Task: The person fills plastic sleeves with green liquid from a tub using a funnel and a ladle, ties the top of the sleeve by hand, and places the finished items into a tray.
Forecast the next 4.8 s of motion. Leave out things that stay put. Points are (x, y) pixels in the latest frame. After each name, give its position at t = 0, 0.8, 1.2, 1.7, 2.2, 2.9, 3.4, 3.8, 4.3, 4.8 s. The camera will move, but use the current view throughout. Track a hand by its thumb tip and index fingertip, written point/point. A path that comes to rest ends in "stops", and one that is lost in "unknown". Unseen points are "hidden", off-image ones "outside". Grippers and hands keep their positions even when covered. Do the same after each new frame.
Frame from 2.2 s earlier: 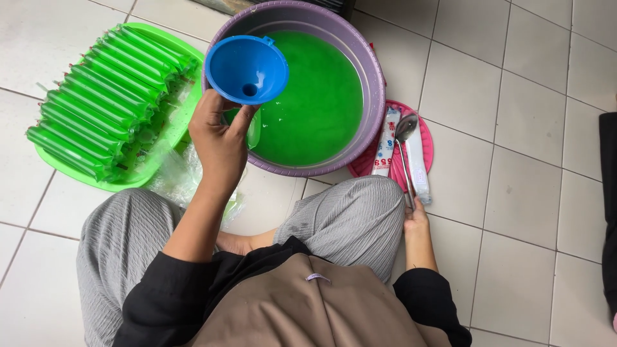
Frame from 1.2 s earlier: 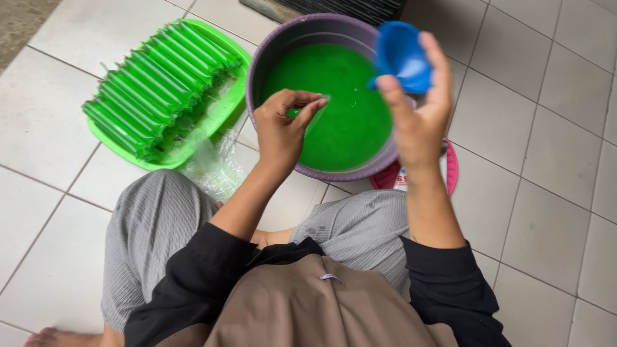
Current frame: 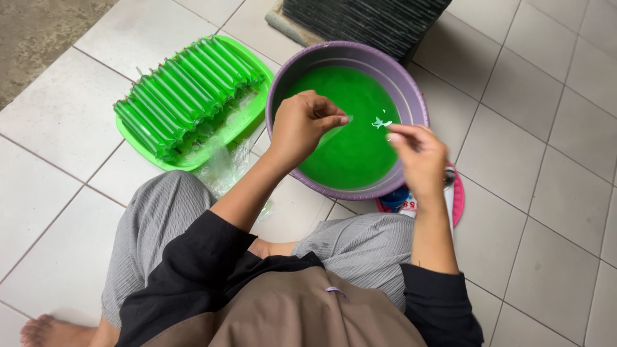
plastic sleeve of green liquid: (333, 131) (340, 130) (336, 137) (326, 167) (329, 190) (327, 179) (334, 189) (321, 189) (322, 193) (329, 200)
left hand: (347, 120)/(343, 116) (346, 121)/(351, 110) (351, 134)/(352, 119) (352, 105)/(357, 122) (330, 124)/(334, 140) (321, 125)/(328, 139) (322, 128)/(329, 140) (323, 134)/(329, 147) (332, 136)/(342, 146) (349, 146)/(356, 158)
right hand: (389, 134)/(391, 126) (343, 130)/(350, 114) (345, 117)/(349, 112) (323, 165)/(344, 153) (323, 194)/(324, 189) (319, 204)/(339, 193) (345, 203)/(324, 204) (421, 180)/(421, 179) (410, 177)/(415, 178) (385, 161)/(390, 156)

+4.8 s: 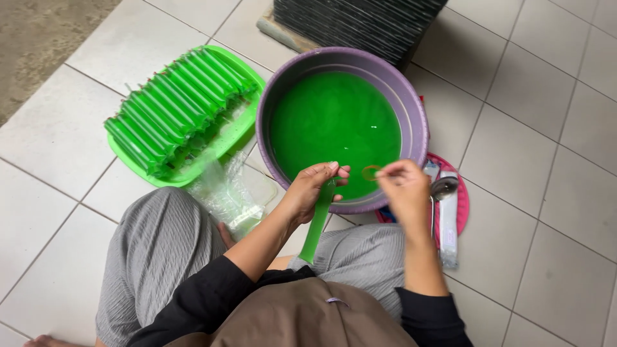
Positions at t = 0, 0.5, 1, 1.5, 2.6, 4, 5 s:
plastic sleeve of green liquid: (318, 220) (305, 234) (298, 240) (288, 231) (314, 195) (403, 239) (360, 192)
small red rubber band: (371, 173) (331, 192) (329, 200) (334, 194) (324, 185) hidden (383, 187)
left hand: (338, 163)/(346, 175) (330, 174)/(335, 186) (330, 183)/(332, 195) (329, 180)/(331, 193) (321, 179)/(323, 180) (387, 160)/(388, 157) (384, 173)/(387, 182)
right hand: (378, 176)/(383, 171) (338, 191)/(338, 183) (336, 198)/(337, 191) (341, 192)/(338, 194) (331, 184)/(328, 185) (406, 163)/(403, 168) (412, 211)/(414, 221)

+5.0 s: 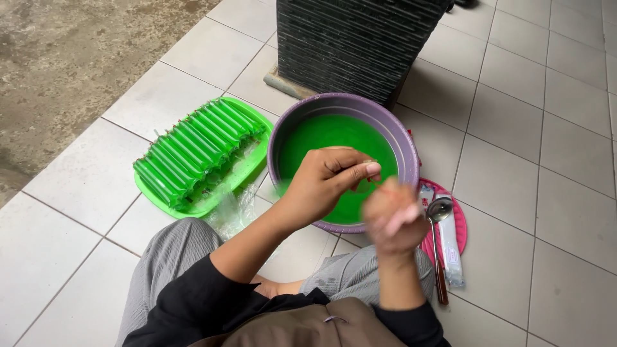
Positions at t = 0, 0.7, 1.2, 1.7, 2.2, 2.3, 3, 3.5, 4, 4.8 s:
plastic sleeve of green liquid: (362, 193) (395, 219) (322, 209) (313, 222) (305, 230) (302, 238) (314, 215) (322, 223) (315, 221) (309, 247)
small red rubber band: (380, 187) (353, 195) (337, 200) (315, 214) (310, 215) (312, 216) (323, 208) (324, 220) (321, 204) (319, 207)
left hand: (378, 168)/(382, 177) (383, 200)/(386, 204) (331, 184)/(338, 190) (317, 199)/(327, 202) (306, 195)/(313, 200) (307, 196)/(314, 201) (315, 193)/(320, 205) (323, 216)/(316, 224) (328, 218)/(324, 193) (330, 215)/(320, 202)
right hand: (406, 209)/(410, 219) (370, 205)/(364, 215) (369, 197)/(358, 206) (315, 215)/(318, 214) (313, 234)/(317, 230) (316, 236)/(322, 230) (336, 205)/(336, 221) (326, 228)/(321, 219) (325, 206)/(322, 203) (323, 205)/(323, 201)

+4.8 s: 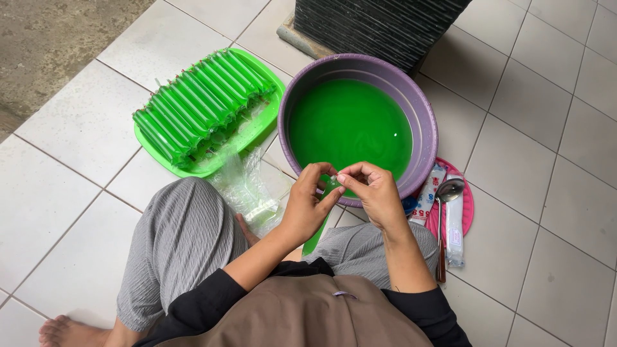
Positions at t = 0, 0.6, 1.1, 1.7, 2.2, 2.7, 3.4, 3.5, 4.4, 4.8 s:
plastic sleeve of green liquid: (319, 220) (314, 225) (320, 201) (244, 122) (212, 83) hidden hidden hidden hidden hidden
clear plastic sleeve: hidden hidden hidden hidden hidden hidden (229, 179) (231, 176) (342, 207) (345, 201)
small red rubber band: (334, 179) (335, 182) (316, 149) (233, 102) hidden hidden hidden hidden hidden hidden
left hand: (344, 189)/(335, 174) (343, 186)/(335, 180) (318, 154)/(312, 149) (259, 137)/(254, 131) (223, 92)/(220, 89) (232, 102)/(224, 106) (248, 177)/(249, 180) (254, 177)/(254, 180) (307, 230)/(306, 211) (350, 202)/(348, 194)
right hand: (338, 177)/(337, 174) (340, 176)/(340, 174) (325, 198)/(336, 178) (327, 183)/(332, 170) (354, 186)/(356, 182) (352, 185)/(357, 180) (348, 187)/(353, 181) (348, 187)/(353, 181) (355, 197)/(356, 192) (350, 200)/(352, 200)

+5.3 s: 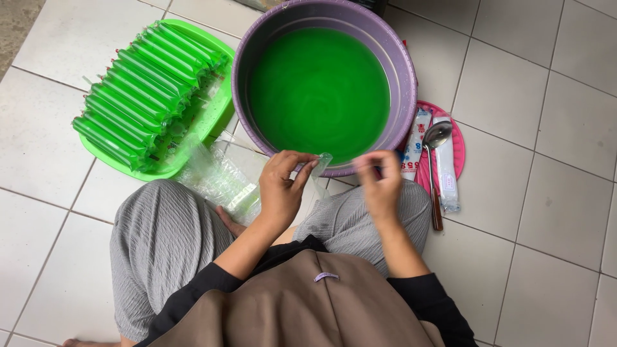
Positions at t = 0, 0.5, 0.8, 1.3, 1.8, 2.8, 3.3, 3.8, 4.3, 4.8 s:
blue plastic funnel: (397, 157) (407, 152) (411, 128) (350, 139) (336, 151) (302, 148) (296, 156) (284, 152) stops
metal ladle with wooden handle: (431, 173) (431, 173) (431, 173) (431, 173) (431, 173) (442, 170) (365, 149) (341, 143) (344, 149) (331, 143)
clear plastic sleeve: (318, 170) (305, 170) (312, 166) (312, 174) (312, 184) (292, 184) (287, 185) stops
left hand: (316, 162)/(316, 159) (302, 159)/(303, 155) (310, 160)/(311, 156) (313, 164)/(313, 163) (322, 167)/(317, 153) (297, 166)/(292, 146) (294, 171)/(286, 150) (282, 170)/(274, 148) stops
right hand: (358, 158)/(365, 159) (403, 164)/(406, 160) (421, 146)/(418, 139) (358, 160)/(357, 154) (334, 178)/(337, 172) (438, 203)/(440, 201) (394, 180)/(398, 167) (362, 165)/(361, 156) (362, 172)/(360, 159) (350, 157)/(345, 148)

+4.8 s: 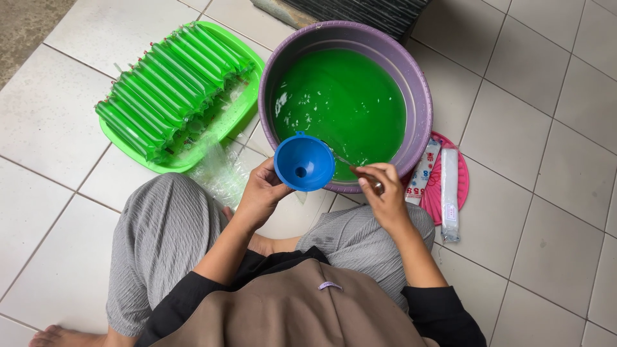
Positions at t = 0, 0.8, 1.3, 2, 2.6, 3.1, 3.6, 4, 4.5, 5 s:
blue plastic funnel: (304, 164) (306, 165) (306, 167) (308, 167) (308, 163) (329, 154) (350, 110) (351, 98) (348, 92) (349, 71)
metal ladle with wooden handle: (347, 163) (353, 170) (350, 170) (366, 178) (383, 174) (425, 160) (460, 150) (464, 156) (446, 168) (441, 163)
clear plastic sleeve: (301, 197) (303, 198) (302, 199) (302, 200) (298, 195) (311, 183) (324, 165) (331, 146) (331, 133) (328, 128)
left hand: (302, 182)/(297, 163) (303, 184)/(299, 162) (305, 186)/(300, 164) (306, 188)/(301, 164) (307, 182)/(299, 166) (320, 172)/(311, 160) (345, 131)/(334, 123) (348, 119)/(337, 105) (348, 109)/(333, 104) (346, 105)/(329, 95)
right hand: (365, 179)/(361, 170) (378, 186)/(374, 183) (359, 192)/(358, 188) (405, 181)/(397, 182) (430, 183)/(419, 182) (510, 171)/(481, 173) (580, 171)/(529, 171) (567, 207)/(537, 194) (483, 267)/(487, 229) (427, 265)/(435, 245)

